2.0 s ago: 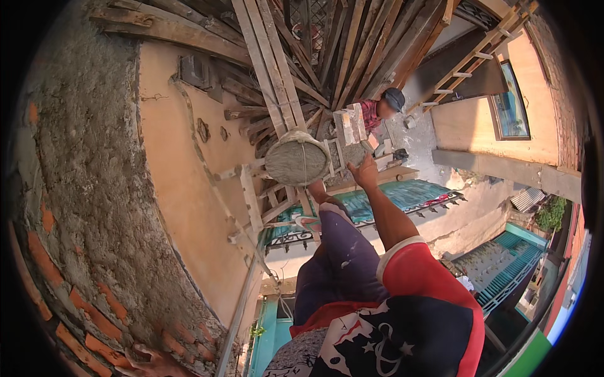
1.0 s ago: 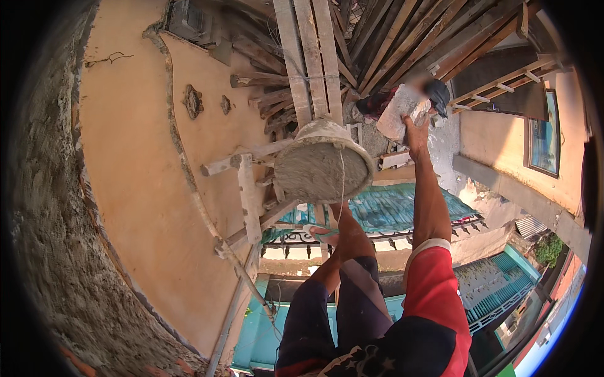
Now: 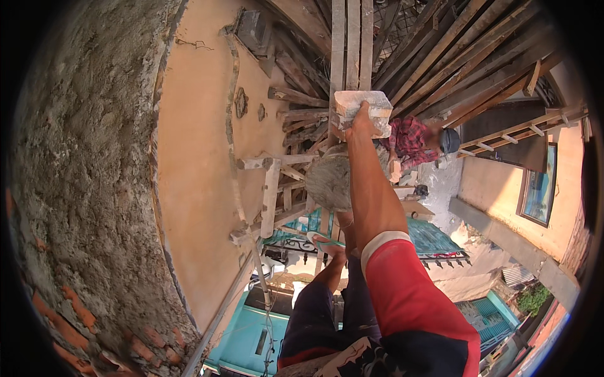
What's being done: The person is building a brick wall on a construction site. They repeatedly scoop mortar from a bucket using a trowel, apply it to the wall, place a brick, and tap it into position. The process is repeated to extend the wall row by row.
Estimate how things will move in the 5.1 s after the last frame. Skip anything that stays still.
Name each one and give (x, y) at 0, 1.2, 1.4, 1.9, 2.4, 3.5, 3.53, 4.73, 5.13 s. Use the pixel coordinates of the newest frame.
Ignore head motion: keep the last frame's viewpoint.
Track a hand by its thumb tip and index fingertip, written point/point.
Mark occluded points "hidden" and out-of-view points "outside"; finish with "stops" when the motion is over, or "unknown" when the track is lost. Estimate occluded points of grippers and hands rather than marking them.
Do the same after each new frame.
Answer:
stack of mortar-stained bricks: (362, 111) (353, 125) stops
orange brick with a broken end: hidden hidden (410, 161) (409, 164) (435, 172) hidden hidden hidden hidden
short pale broken brick: hidden hidden (400, 158) (405, 168) (416, 181) outside outside (256, 356) (256, 352)
whitish full-length brick: (362, 100) (351, 111) stops
right hand: (368, 98)/(377, 129) (412, 146)/(432, 148) (406, 169)/(433, 166) (408, 168)/(431, 159) (456, 190)/(452, 167) unknown

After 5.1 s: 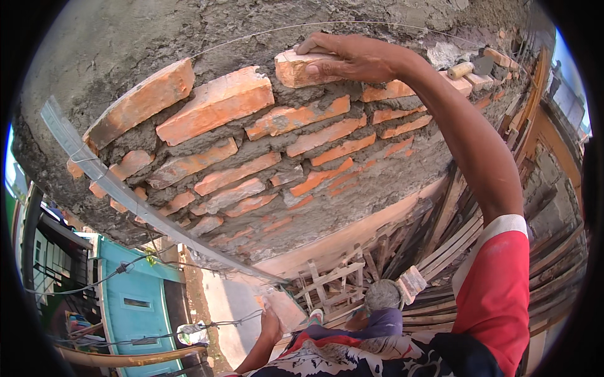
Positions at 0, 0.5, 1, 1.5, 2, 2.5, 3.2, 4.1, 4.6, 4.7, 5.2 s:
orange brick with a broken end: (316, 68) (316, 68) (327, 65) (318, 68) (326, 67) (334, 63) stops
short pale broken brick: (282, 309) (283, 310) (283, 310) (286, 308) (291, 309) (339, 283) (418, 275) stops
wooden-handled trowel: (474, 67) (474, 67) (474, 67) (474, 67) (474, 67) (474, 67) (474, 67) (474, 67) (474, 67) (477, 68) (497, 77)
left hand: (265, 299)/(280, 297) (268, 299)/(282, 299) (269, 299)/(281, 297) (272, 296)/(286, 296) (287, 298)/(291, 295) (335, 277)/(336, 275) (338, 312)/(335, 306) (361, 287)/(358, 281) (325, 279)/(323, 271) (320, 281)/(319, 273) (318, 308)/(316, 302)
right hand: (314, 73)/(303, 50) (314, 75)/(304, 53) (340, 43)/(332, 27) (331, 69)/(321, 52) (350, 81)/(345, 54) (337, 301)/(358, 273) (416, 281)/(429, 272) (417, 295)/(420, 294) (473, 94)/(479, 89) (463, 68)/(478, 64) (501, 77)/(495, 79)

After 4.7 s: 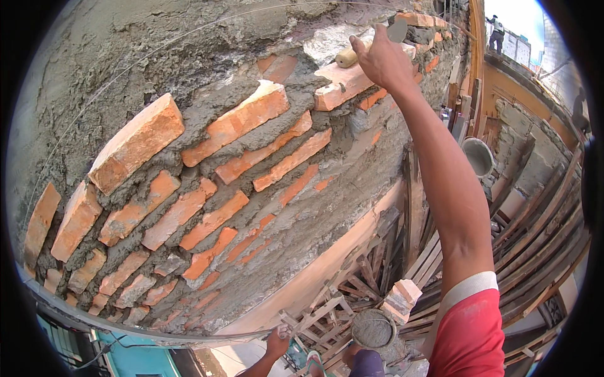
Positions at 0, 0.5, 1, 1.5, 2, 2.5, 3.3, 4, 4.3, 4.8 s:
wooden-handled trowel: (382, 40) (406, 36) (391, 359) (383, 356) (381, 343) (401, 326) (63, 77) (77, 52) (127, 183) (65, 53)
left hand: (290, 335)/(286, 327) (297, 361)/(295, 355) (346, 357)/(345, 339) (352, 329)/(351, 315) (356, 326)/(353, 311) (277, 316)/(269, 300) (192, 309)/(177, 296) (193, 309)/(178, 296) stops
right hand: (358, 47)/(380, 34) (412, 33)/(408, 40) (389, 368)/(394, 373) (377, 365)/(382, 369) (381, 355)/(377, 363) (424, 341)/(428, 329) (77, 37)/(121, 42) (119, 43)/(123, 11) (186, 210)/(186, 158) unknown

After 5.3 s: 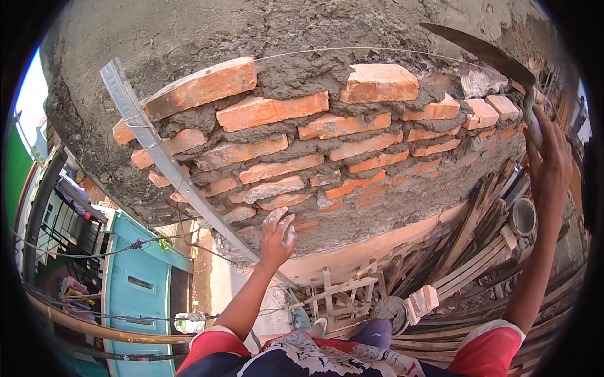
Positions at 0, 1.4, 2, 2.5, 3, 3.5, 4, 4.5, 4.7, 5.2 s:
short pale broken brick: (429, 297) (429, 297) (429, 297) (429, 297) (429, 297) (429, 297) (430, 299) (443, 290) stops
wooden-handled trowel: (510, 69) (385, 330) (451, 271) (409, 25) (492, 46) (391, 327) stops
left hand: (291, 231)/(292, 216) (300, 238)/(292, 214) (299, 241)/(299, 220) (299, 243)/(299, 222) (297, 241)/(301, 221) (311, 284)/(314, 270) (282, 318)/(284, 312) (311, 317)/(311, 312) (306, 320)/(305, 316) (304, 319)/(303, 313)
right hand: (528, 140)/(529, 115) (380, 337)/(372, 341) (472, 287)/(468, 293) (452, 42)/(457, 47) (500, 101)/(505, 80) (385, 337)/(389, 341) (423, 316)/(433, 313) (438, 298)/(452, 291) (434, 298)/(448, 291) (424, 305)/(437, 293)

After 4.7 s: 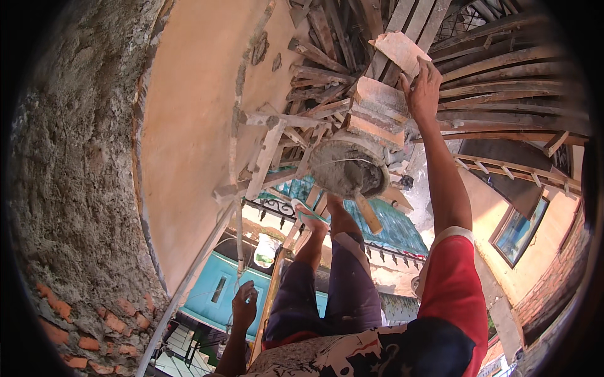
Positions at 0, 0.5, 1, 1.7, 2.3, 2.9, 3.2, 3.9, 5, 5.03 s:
whitish full-length brick: (380, 97) (385, 87) outside hidden hidden hidden hidden hidden hidden hidden
left hand: (255, 292)/(251, 283) (250, 296)/(245, 287) outside/(113, 357) unknown
right hand: (397, 80)/(414, 56) (388, 112)/(396, 73) outside/(146, 337) unknown

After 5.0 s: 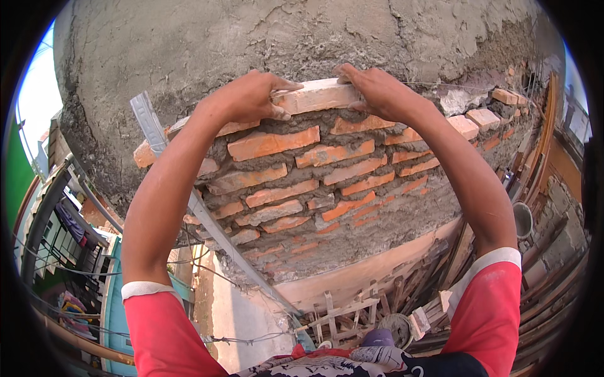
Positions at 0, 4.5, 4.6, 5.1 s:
whitish full-length brick: (318, 96) (303, 103) stops
left hand: (284, 117)/(299, 86) (142, 201)/(126, 195) stops
right hand: (356, 105)/(344, 72) (243, 52)/(222, 40) (245, 48)/(223, 34) (384, 115)/(381, 67)

